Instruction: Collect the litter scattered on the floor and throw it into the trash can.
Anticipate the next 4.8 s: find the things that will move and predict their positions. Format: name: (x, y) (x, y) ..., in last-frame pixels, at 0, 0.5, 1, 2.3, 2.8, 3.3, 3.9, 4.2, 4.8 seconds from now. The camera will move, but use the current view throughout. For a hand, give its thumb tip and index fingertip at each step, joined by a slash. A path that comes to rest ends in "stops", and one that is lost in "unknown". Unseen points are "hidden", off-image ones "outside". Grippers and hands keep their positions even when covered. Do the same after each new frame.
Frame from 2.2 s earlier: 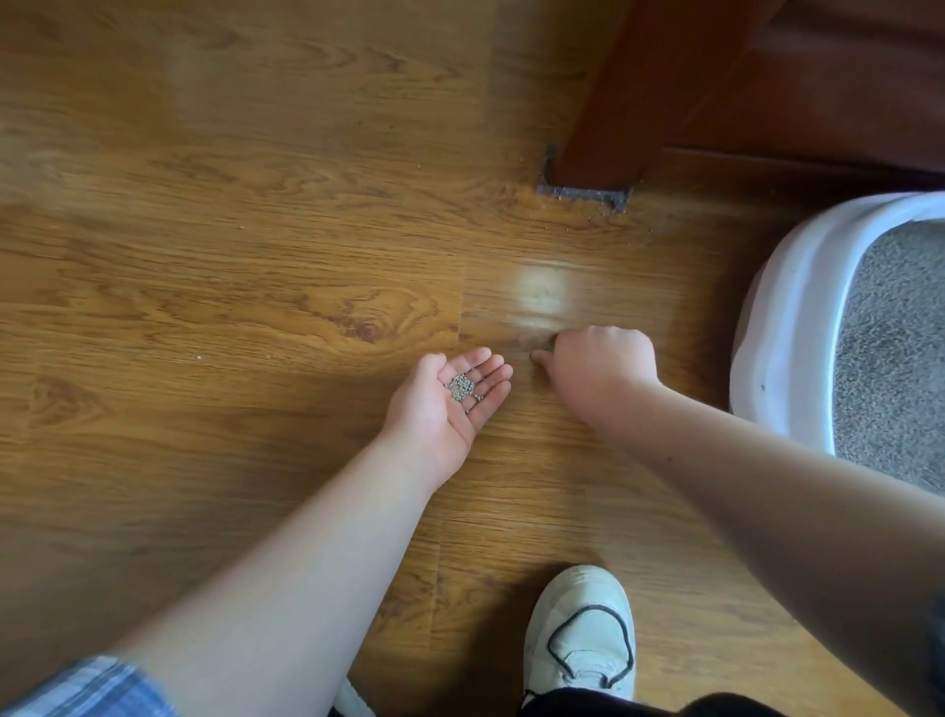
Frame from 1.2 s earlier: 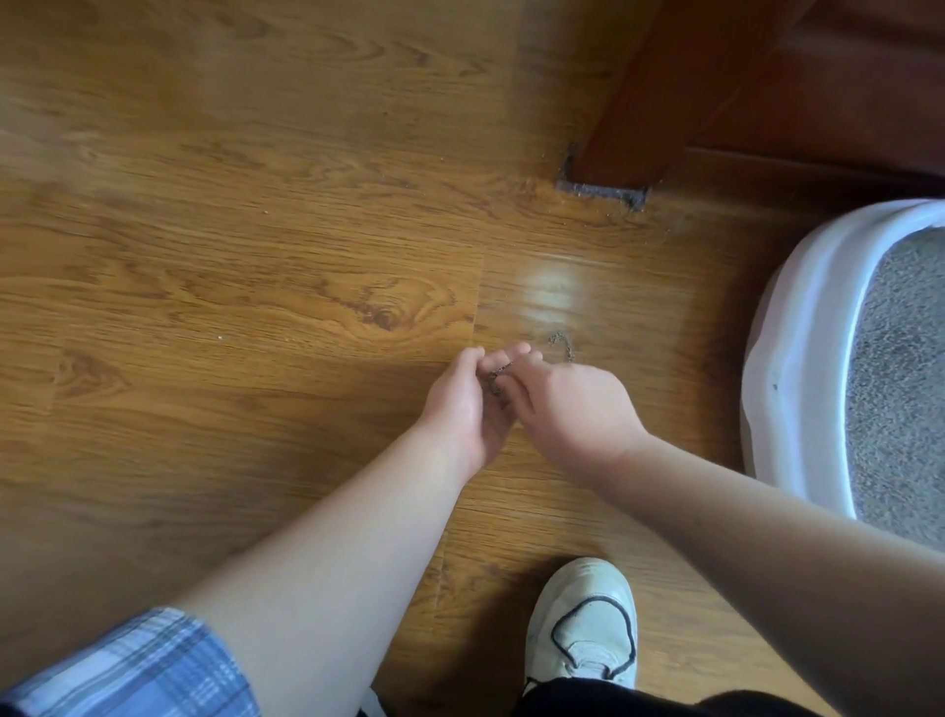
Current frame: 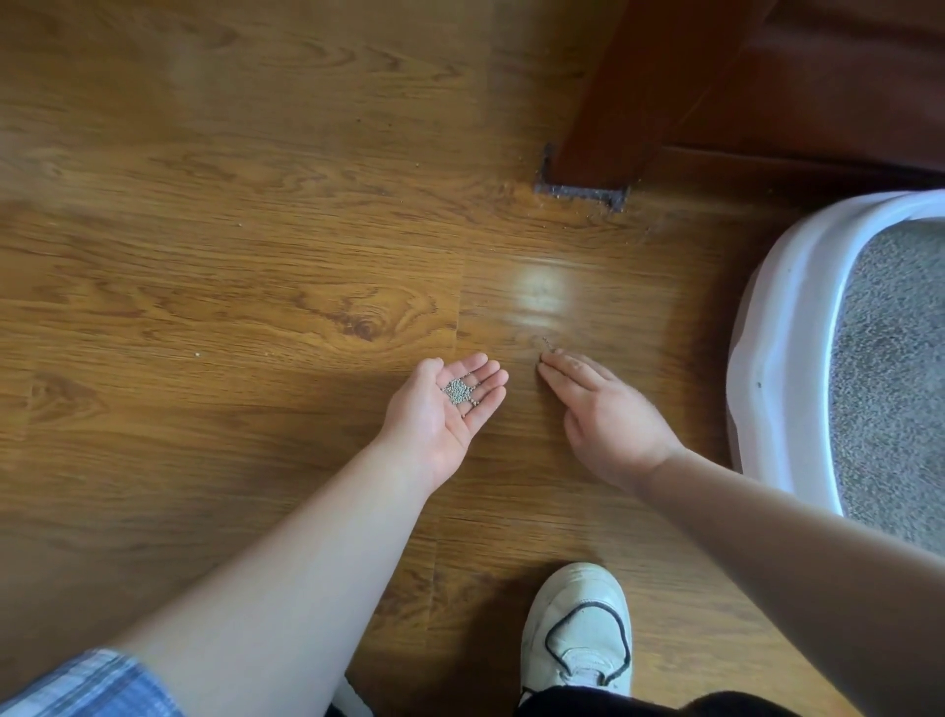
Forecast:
handful of gray cat litter granules: (458, 392) (464, 392) (463, 395) (485, 396) (470, 398) stops
small cluster of gray cat litter granules: (549, 350) (553, 367) (559, 373) (559, 373) (559, 373) (559, 373) (559, 373) (559, 373) (551, 369)
left hand: (442, 364)/(488, 364) (447, 364)/(492, 364) (447, 366)/(492, 367) (468, 368)/(512, 372) (453, 372)/(496, 371) stops
right hand: (582, 406)/(545, 364) (570, 362)/(544, 320) (587, 360)/(601, 349) (532, 373)/(557, 397) (579, 379)/(553, 368) (586, 416)/(549, 362) (602, 378)/(554, 330) (613, 390)/(570, 353) (556, 368)/(570, 382)

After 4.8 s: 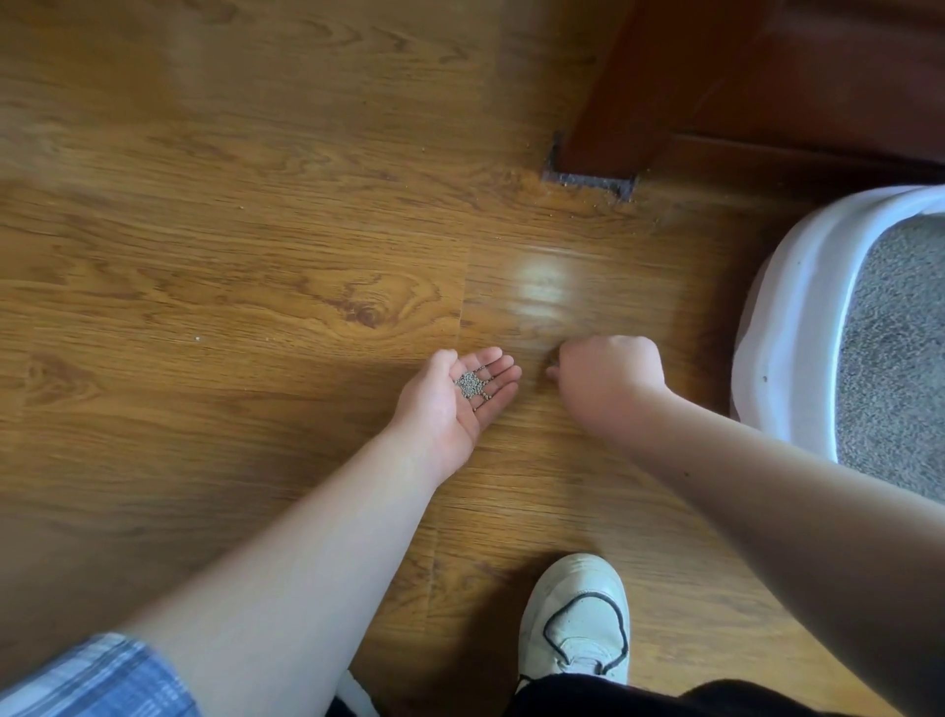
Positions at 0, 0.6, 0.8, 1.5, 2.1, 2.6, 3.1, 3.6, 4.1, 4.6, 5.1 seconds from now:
handful of gray cat litter granules: (471, 384) (483, 389) (493, 390) (470, 396) (473, 395) (474, 391) (476, 388) (485, 391) (485, 407) (473, 400) (472, 400)
small cluster of gray cat litter granules: (555, 359) (554, 362) hidden hidden hidden (570, 382) stops
left hand: (456, 358)/(500, 357) (467, 365)/(513, 365) (473, 358)/(521, 365) (455, 367)/(499, 368) (457, 364)/(503, 367) (459, 361)/(504, 362) (460, 361)/(506, 362) (468, 365)/(514, 365) (476, 377)/(518, 388) (461, 371)/(504, 376) (461, 370)/(503, 373)
right hand: (560, 359)/(574, 372) (567, 359)/(576, 377) (521, 378)/(535, 396) (566, 385)/(550, 343) (558, 399)/(544, 350) (605, 365)/(610, 367) (554, 368)/(577, 386) (580, 373)/(584, 393) (502, 417)/(521, 437) (586, 415)/(557, 361) (620, 410)/(582, 343)

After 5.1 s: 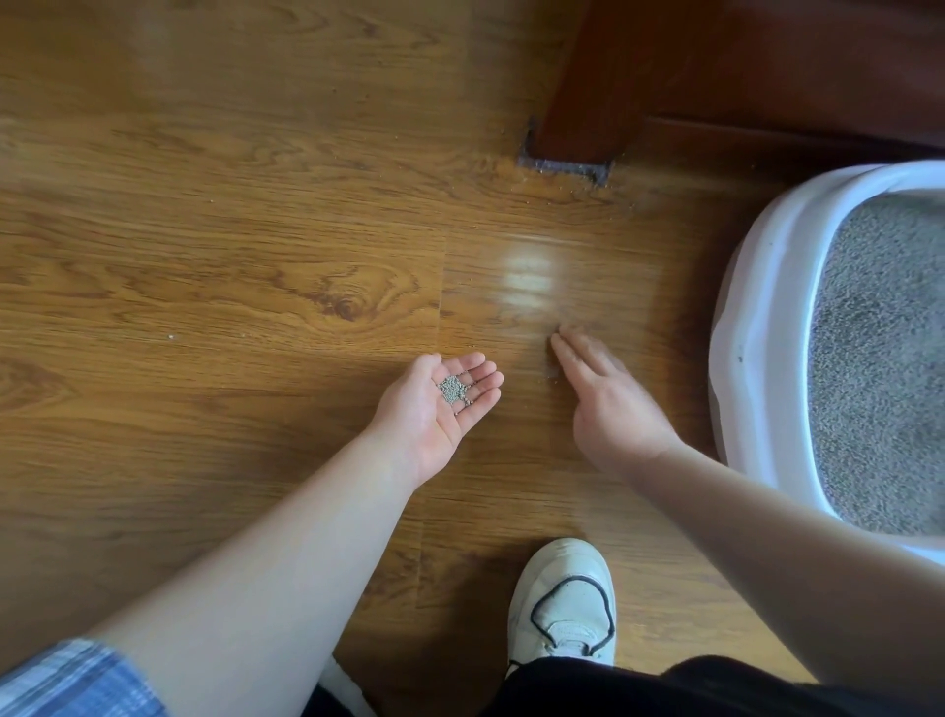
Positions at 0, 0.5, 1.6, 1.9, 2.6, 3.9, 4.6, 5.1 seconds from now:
handful of gray cat litter granules: (453, 390) (458, 386) (461, 385) (475, 402) (449, 397) (430, 382) (436, 384) (442, 385)
left hand: (441, 360)/(483, 362) (444, 356)/(488, 359) (446, 358)/(490, 361) (458, 369)/(501, 377) (436, 367)/(477, 369) (422, 353)/(460, 353) (429, 354)/(467, 354) (434, 355)/(473, 355)
right hand: (601, 395)/(562, 330) (552, 368)/(593, 398) (544, 371)/(555, 388) (496, 393)/(514, 417) (576, 376)/(537, 350) (521, 488)/(510, 432) (547, 484)/(547, 426) (577, 486)/(581, 427)

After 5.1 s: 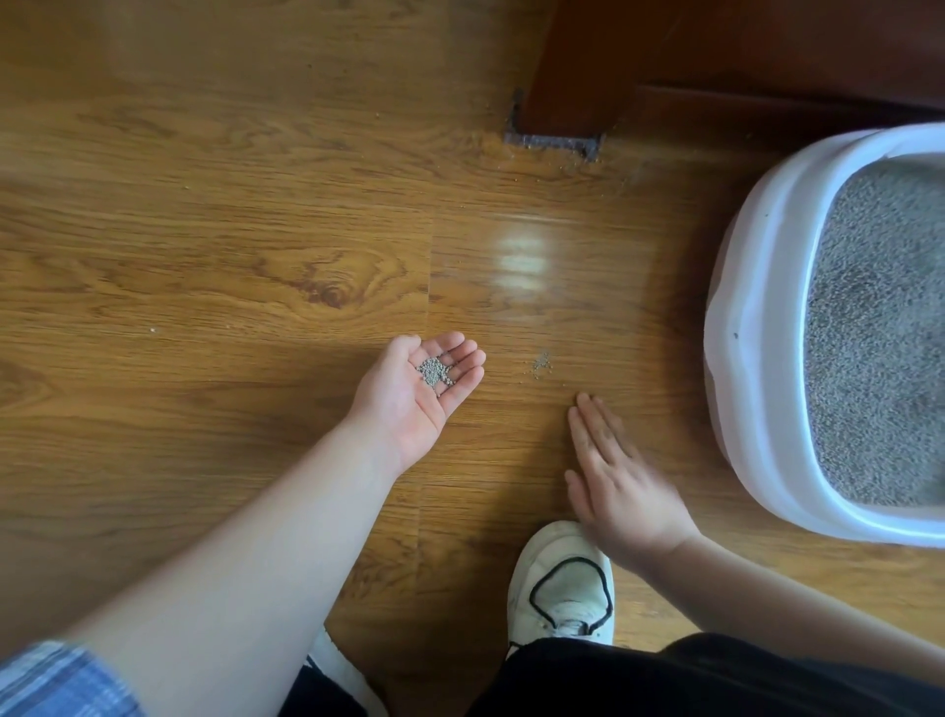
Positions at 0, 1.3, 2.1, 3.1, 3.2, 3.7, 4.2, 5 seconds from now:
handful of gray cat litter granules: (433, 371) (433, 372) (436, 368) (450, 377) (453, 379) (471, 392) (476, 397) (464, 386)
left hand: (424, 341)/(464, 339) (424, 338)/(464, 339) (427, 336)/(468, 336) (439, 349)/(480, 351) (441, 352)/(484, 353) (457, 361)/(501, 365) (464, 368)/(506, 369) (451, 357)/(492, 358)
right hand: (573, 468)/(576, 409) (492, 467)/(502, 404) (524, 444)/(537, 384) (562, 357)/(556, 372) (561, 354)/(555, 368) (535, 364)/(557, 385) (560, 382)/(558, 347) (561, 403)/(545, 367)

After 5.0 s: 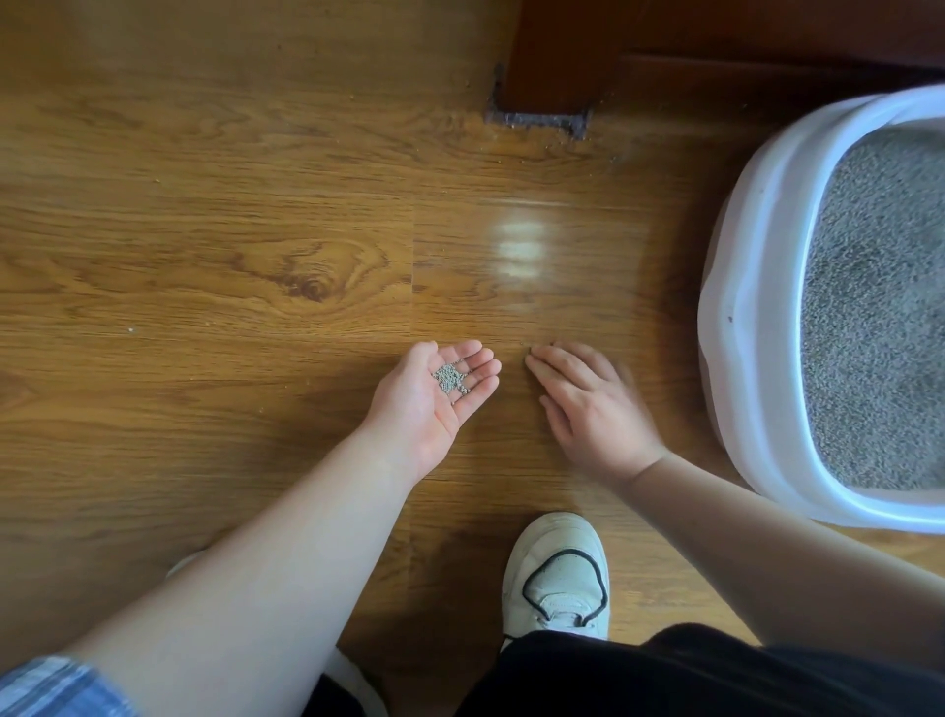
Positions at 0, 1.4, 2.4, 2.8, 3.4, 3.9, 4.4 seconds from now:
handful of gray cat litter granules: (450, 378) (461, 387) (461, 395) (457, 393) (462, 388) (465, 390) (470, 394)
left hand: (436, 349)/(479, 349) (448, 357)/(491, 359) (451, 367)/(492, 369) (447, 364)/(488, 365) (449, 361)/(491, 361) (454, 365)/(494, 366) (454, 366)/(497, 369)
right hand: (551, 393)/(535, 356) (541, 360)/(548, 358) (565, 368)/(562, 341) (550, 383)/(544, 344) (531, 358)/(531, 346) (536, 347)/(535, 353) (565, 367)/(554, 342)

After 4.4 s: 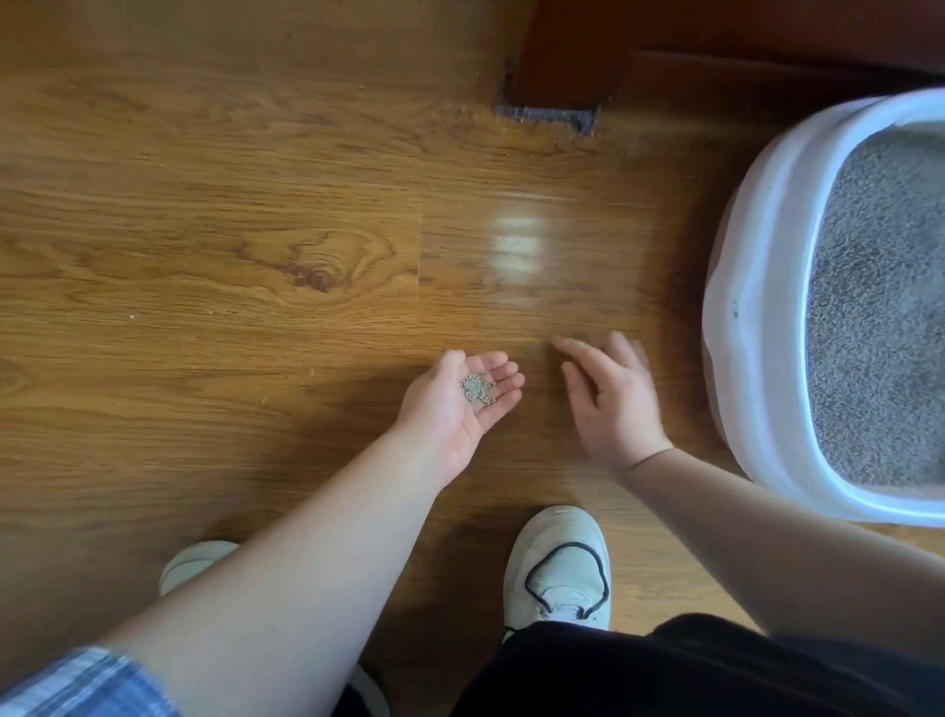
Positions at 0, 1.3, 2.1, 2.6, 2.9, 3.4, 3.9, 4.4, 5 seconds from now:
handful of gray cat litter granules: (475, 387) (460, 382) (477, 385) (459, 389) stops
small cluster of gray cat litter granules: hidden (525, 351) (523, 351) (522, 352) (516, 353) (526, 351) (536, 349) (517, 347) (505, 355)
left hand: (460, 359)/(503, 362) (444, 355)/(487, 357) (458, 358)/(499, 361) (446, 364)/(485, 364) stops
right hand: (571, 362)/(560, 336) (528, 353)/(532, 343) (505, 366)/(503, 369) (528, 359)/(530, 341) (524, 348)/(525, 349) (482, 382)/(476, 380) (544, 353)/(545, 342) (524, 346)/(528, 350) (510, 349)/(511, 355)

